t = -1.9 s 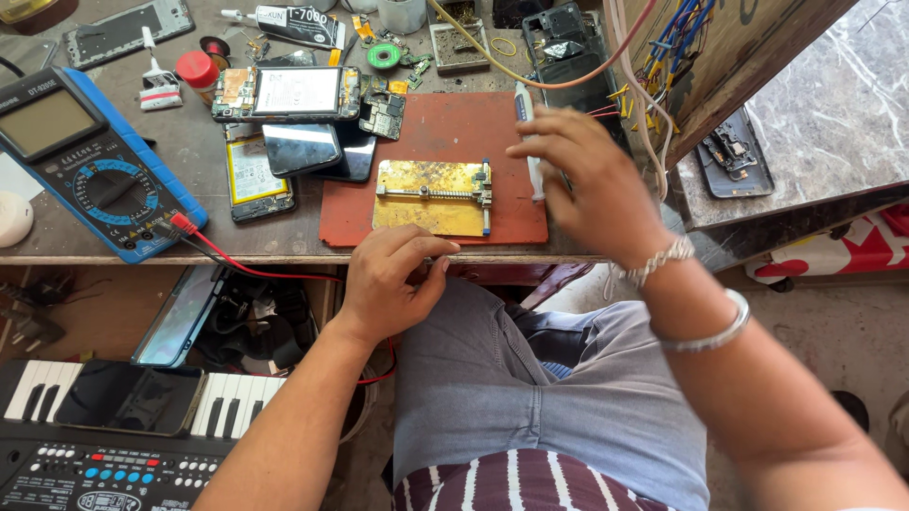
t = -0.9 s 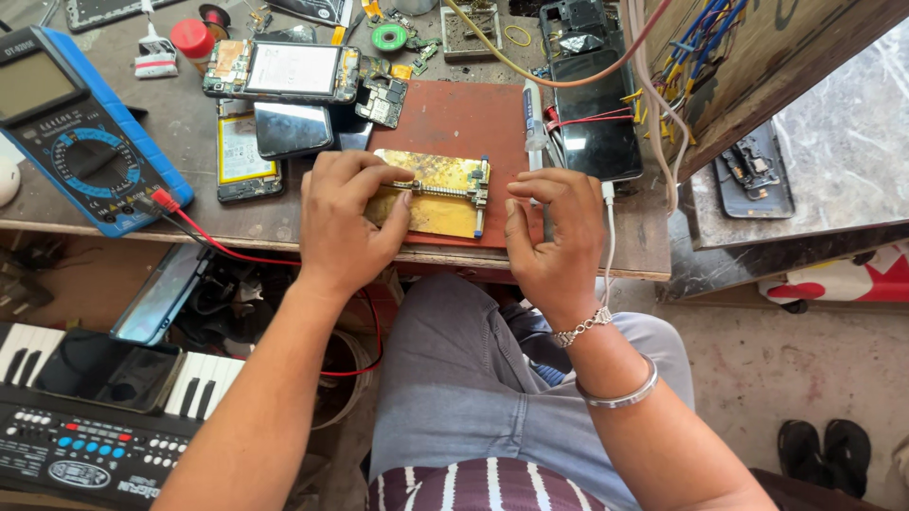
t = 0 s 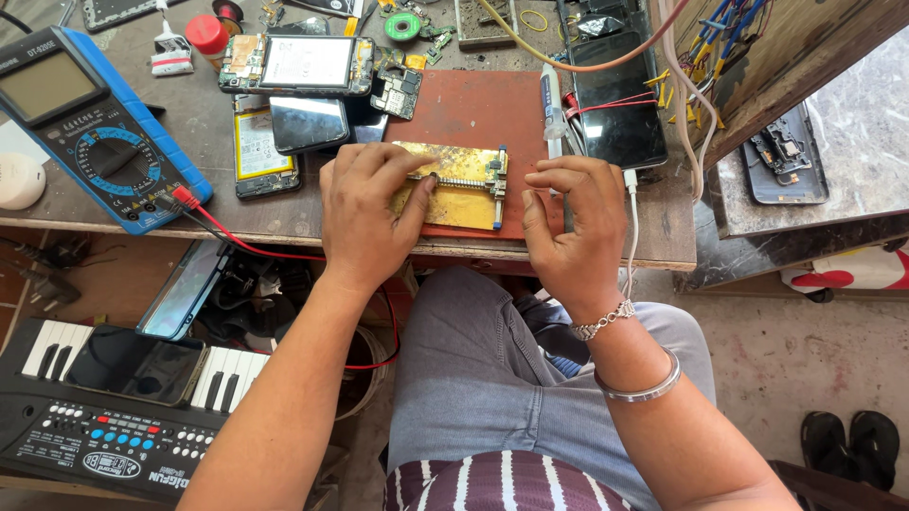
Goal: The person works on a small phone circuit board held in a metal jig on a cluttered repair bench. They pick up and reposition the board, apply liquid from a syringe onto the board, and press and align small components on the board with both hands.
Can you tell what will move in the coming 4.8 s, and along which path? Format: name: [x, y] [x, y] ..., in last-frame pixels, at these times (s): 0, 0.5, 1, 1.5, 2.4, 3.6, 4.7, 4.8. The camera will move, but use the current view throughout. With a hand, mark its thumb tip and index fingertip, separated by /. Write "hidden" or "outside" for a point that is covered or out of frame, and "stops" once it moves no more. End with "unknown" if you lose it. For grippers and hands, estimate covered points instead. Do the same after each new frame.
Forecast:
flux syringe with blue label: [552, 109] [552, 109] [552, 109] [552, 109] [552, 109] [545, 106] [535, 103] [534, 103]
left hand: [430, 180]/[427, 165] [433, 177]/[424, 171] [435, 182]/[421, 176] [465, 192]/[464, 173] [480, 186]/[478, 176] [475, 185]/[476, 173] [430, 180]/[425, 160] [428, 180]/[427, 162]
right hand: [532, 194]/[536, 180] [531, 195]/[535, 181] [529, 195]/[533, 181] [512, 202]/[522, 159] [496, 199]/[498, 125] [485, 195]/[503, 142] stops

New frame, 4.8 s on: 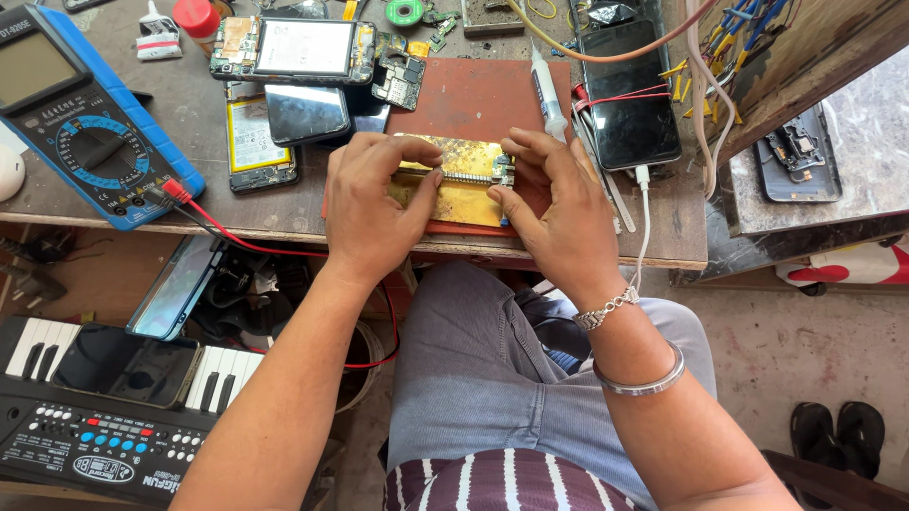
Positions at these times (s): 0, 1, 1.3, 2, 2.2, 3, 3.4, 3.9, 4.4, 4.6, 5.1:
left hand: [435, 175]/[435, 157] [430, 181]/[435, 156] [447, 182]/[451, 154] [450, 184]/[454, 165] [484, 188]/[485, 175] [482, 191]/[479, 176] [482, 189]/[481, 177] [481, 187]/[476, 173] [480, 188]/[477, 174] [480, 188]/[478, 174] [487, 196]/[498, 152]

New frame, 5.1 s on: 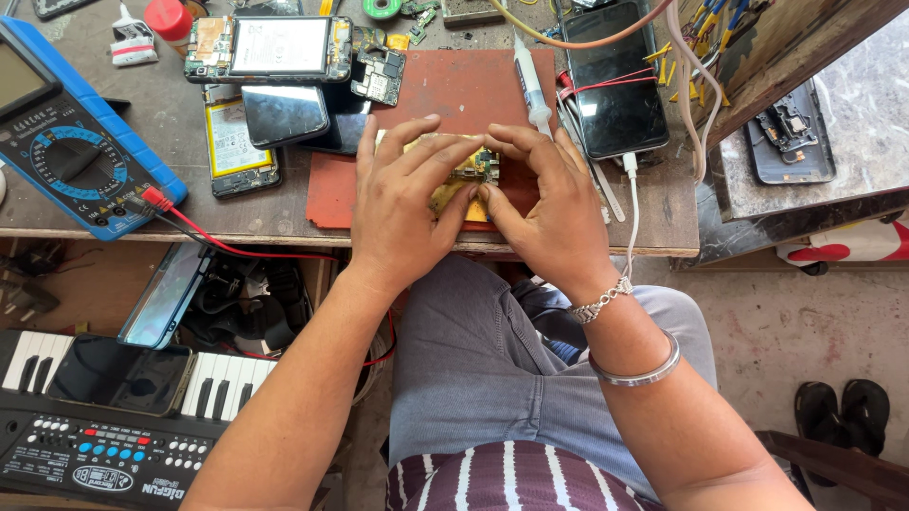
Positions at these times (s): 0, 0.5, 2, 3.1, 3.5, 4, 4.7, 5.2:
left hand: [471, 188]/[480, 142] [476, 187]/[475, 175] [472, 187]/[468, 172] [473, 187]/[480, 169] [481, 199]/[474, 192] stops
right hand: [485, 189]/[497, 131] [502, 189]/[505, 138] [507, 182]/[505, 154] [510, 163]/[507, 152] [507, 169]/[492, 142] [511, 177]/[491, 142] stops

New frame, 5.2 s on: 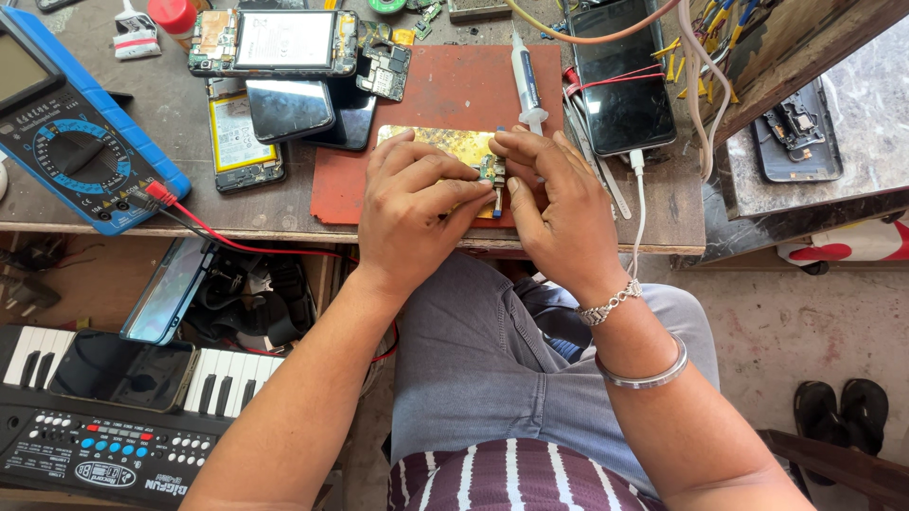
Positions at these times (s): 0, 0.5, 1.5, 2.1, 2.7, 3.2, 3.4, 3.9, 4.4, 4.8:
right hand: [517, 181]/[505, 138] [516, 182]/[506, 139] [506, 183]/[514, 170] [507, 182]/[518, 167] [510, 183]/[520, 170] [505, 183]/[517, 169] [506, 183]/[518, 171] [508, 184]/[517, 169] [520, 176]/[519, 147] [517, 178]/[512, 151]

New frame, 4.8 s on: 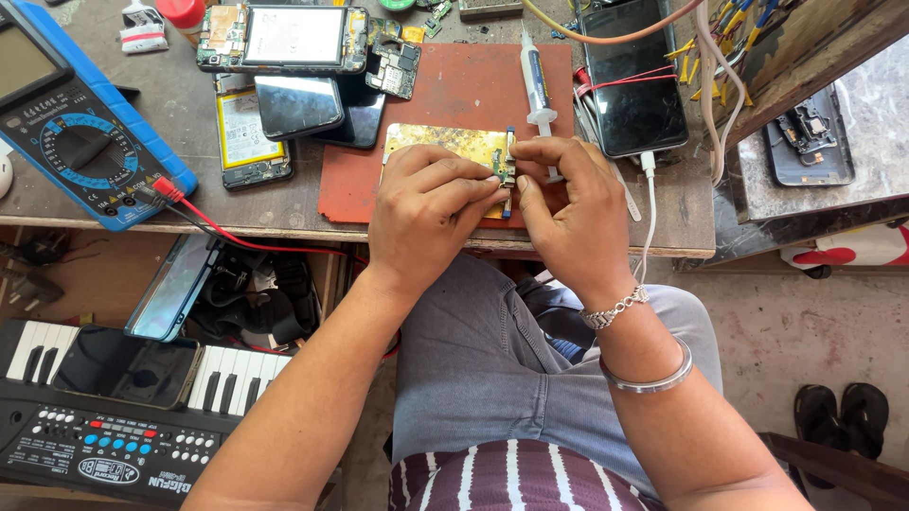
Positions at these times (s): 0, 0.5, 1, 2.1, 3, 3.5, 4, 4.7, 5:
left hand: [502, 192]/[490, 185] [498, 195]/[488, 189] [498, 192]/[492, 183] [487, 191]/[486, 184] [474, 167]/[469, 154] [480, 170]/[476, 149] [480, 173]/[475, 147] [479, 179]/[481, 145] [477, 179]/[480, 149]
right hand: [526, 178]/[522, 151] [524, 181]/[518, 152] [535, 174]/[526, 143] [509, 193]/[507, 122] [492, 193]/[509, 125] [492, 193]/[511, 125] [490, 198]/[517, 120] stops

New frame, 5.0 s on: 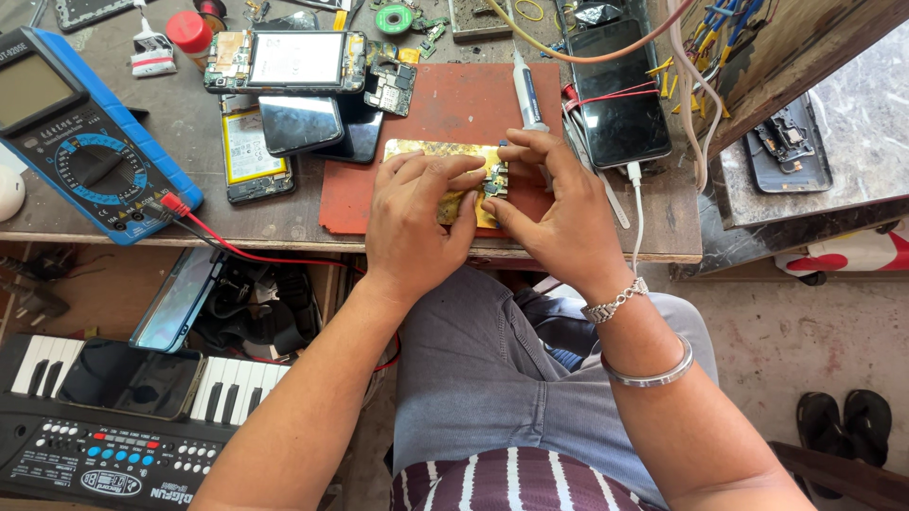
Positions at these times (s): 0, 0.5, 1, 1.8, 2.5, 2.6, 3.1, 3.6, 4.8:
left hand: [473, 192]/[475, 163] [470, 195]/[479, 167] [472, 196]/[481, 168] [470, 193]/[476, 170] [472, 188]/[474, 165] [474, 189]/[475, 166] [480, 197]/[484, 178] stops
right hand: [490, 205]/[512, 134] [493, 204]/[512, 137] [490, 204]/[510, 138] [494, 204]/[506, 142] [493, 204]/[503, 141] [492, 203]/[504, 140] [493, 207]/[509, 140] [511, 198]/[519, 135] [511, 192]/[511, 146]

